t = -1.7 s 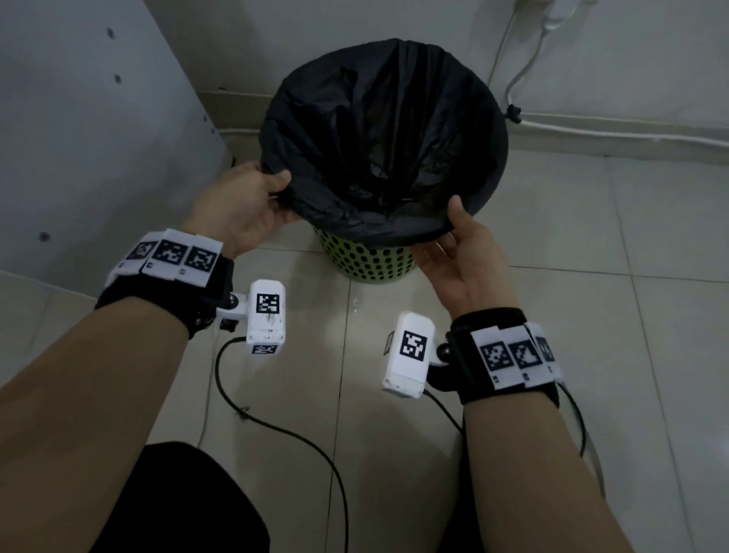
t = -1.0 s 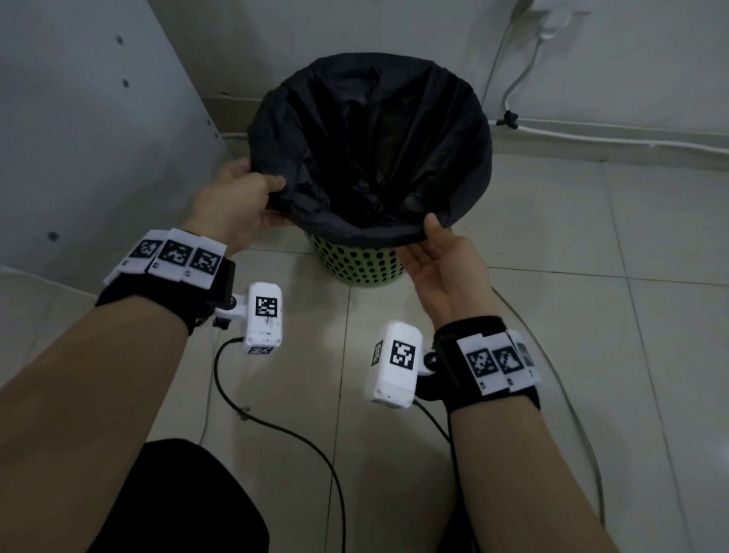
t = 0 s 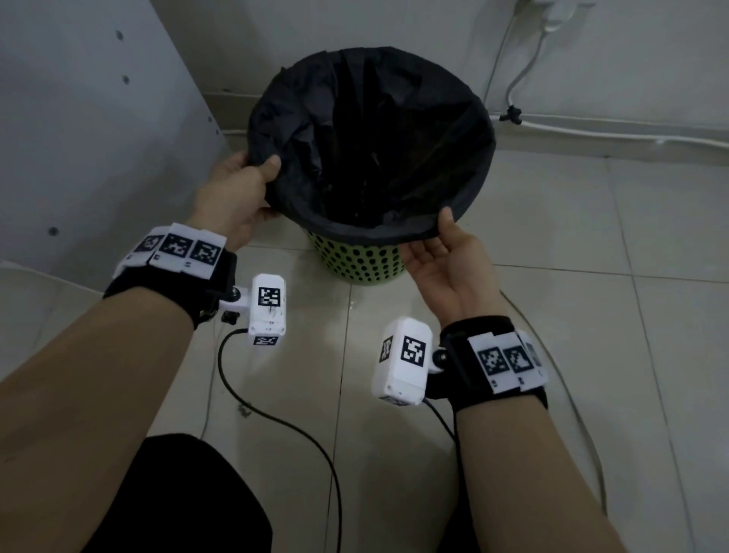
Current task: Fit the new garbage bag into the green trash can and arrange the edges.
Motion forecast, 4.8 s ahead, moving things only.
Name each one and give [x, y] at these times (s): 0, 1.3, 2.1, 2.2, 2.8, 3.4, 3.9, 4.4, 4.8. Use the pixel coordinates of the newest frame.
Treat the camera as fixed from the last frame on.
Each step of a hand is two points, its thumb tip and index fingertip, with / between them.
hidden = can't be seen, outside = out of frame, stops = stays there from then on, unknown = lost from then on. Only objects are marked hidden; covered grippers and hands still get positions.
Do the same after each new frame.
green perforated trash can: [360, 259] [355, 262] [325, 245] [339, 251] [354, 248] [354, 250] [402, 241] [344, 247] [352, 248]
black garbage bag: [371, 145] [363, 145] [364, 136] [368, 137] [380, 135] [384, 136] [375, 133] [381, 136] [382, 134]
left hand: [279, 158]/[281, 149] [258, 158]/[265, 151] [283, 171]/[285, 175] [280, 177]/[281, 175] [291, 157]/[291, 160] [299, 170]/[297, 163] [308, 182]/[312, 181] [304, 184]/[309, 170] [330, 187]/[325, 184]
right hand: [438, 211]/[421, 212] [427, 195]/[412, 208] [369, 215]/[361, 217] [383, 205]/[374, 220] [409, 203]/[406, 200] [397, 207]/[398, 205] [355, 201]/[346, 210] [385, 198]/[383, 203] [398, 200]/[390, 198]

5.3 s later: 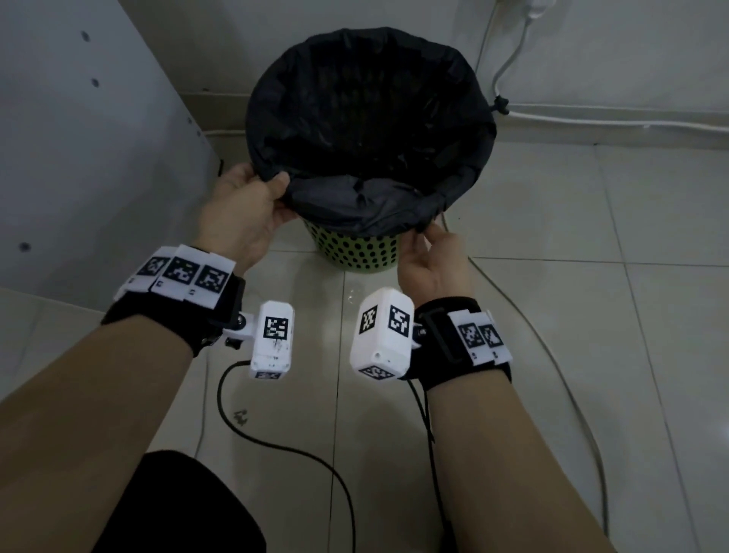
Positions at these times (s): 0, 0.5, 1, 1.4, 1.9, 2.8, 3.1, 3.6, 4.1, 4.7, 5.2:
green perforated trash can: [357, 251] [360, 246] [359, 242] [363, 242] [360, 243] [447, 263] [453, 272] [450, 291] [485, 273] [482, 237] [468, 264]
black garbage bag: [370, 132] [377, 127] [386, 121] [387, 122] [389, 124] [436, 215] [466, 235] [444, 270] [478, 270] [465, 237] [474, 232]
left hand: [284, 175]/[284, 163] [309, 179]/[307, 173] [324, 209]/[320, 201] [332, 211]/[336, 199] [319, 184]/[331, 181] [309, 193]/[309, 204] [335, 208]/[326, 215] [332, 218]/[327, 223] [360, 214]/[352, 222] [343, 197]/[336, 206] [353, 200]/[340, 212]
right hand: [432, 221]/[416, 212] [417, 193]/[410, 198] [404, 206]/[404, 192] [410, 200]/[410, 186] [403, 199]/[399, 195] [319, 260]/[317, 255] [341, 242]/[364, 225] [405, 239]/[429, 221] [374, 282]/[386, 261] [354, 273]/[366, 239] [411, 282]/[419, 275]

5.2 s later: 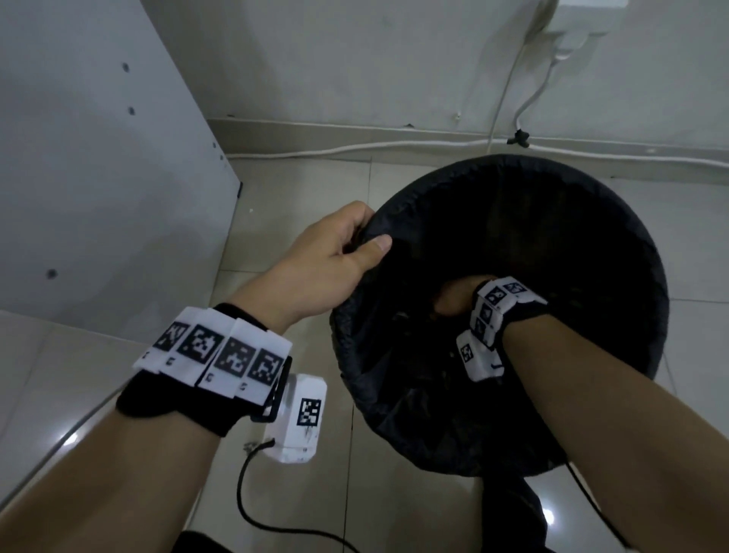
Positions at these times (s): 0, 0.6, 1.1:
green perforated trash can: [513, 308] [352, 327] [342, 293]
black garbage bag: [507, 268] [350, 213] [331, 179]
left hand: [393, 237]/[376, 247] [240, 207]/[252, 212] [227, 198]/[237, 202]
right hand: [434, 314]/[441, 306] [508, 184]/[509, 221] [436, 202]/[420, 228]

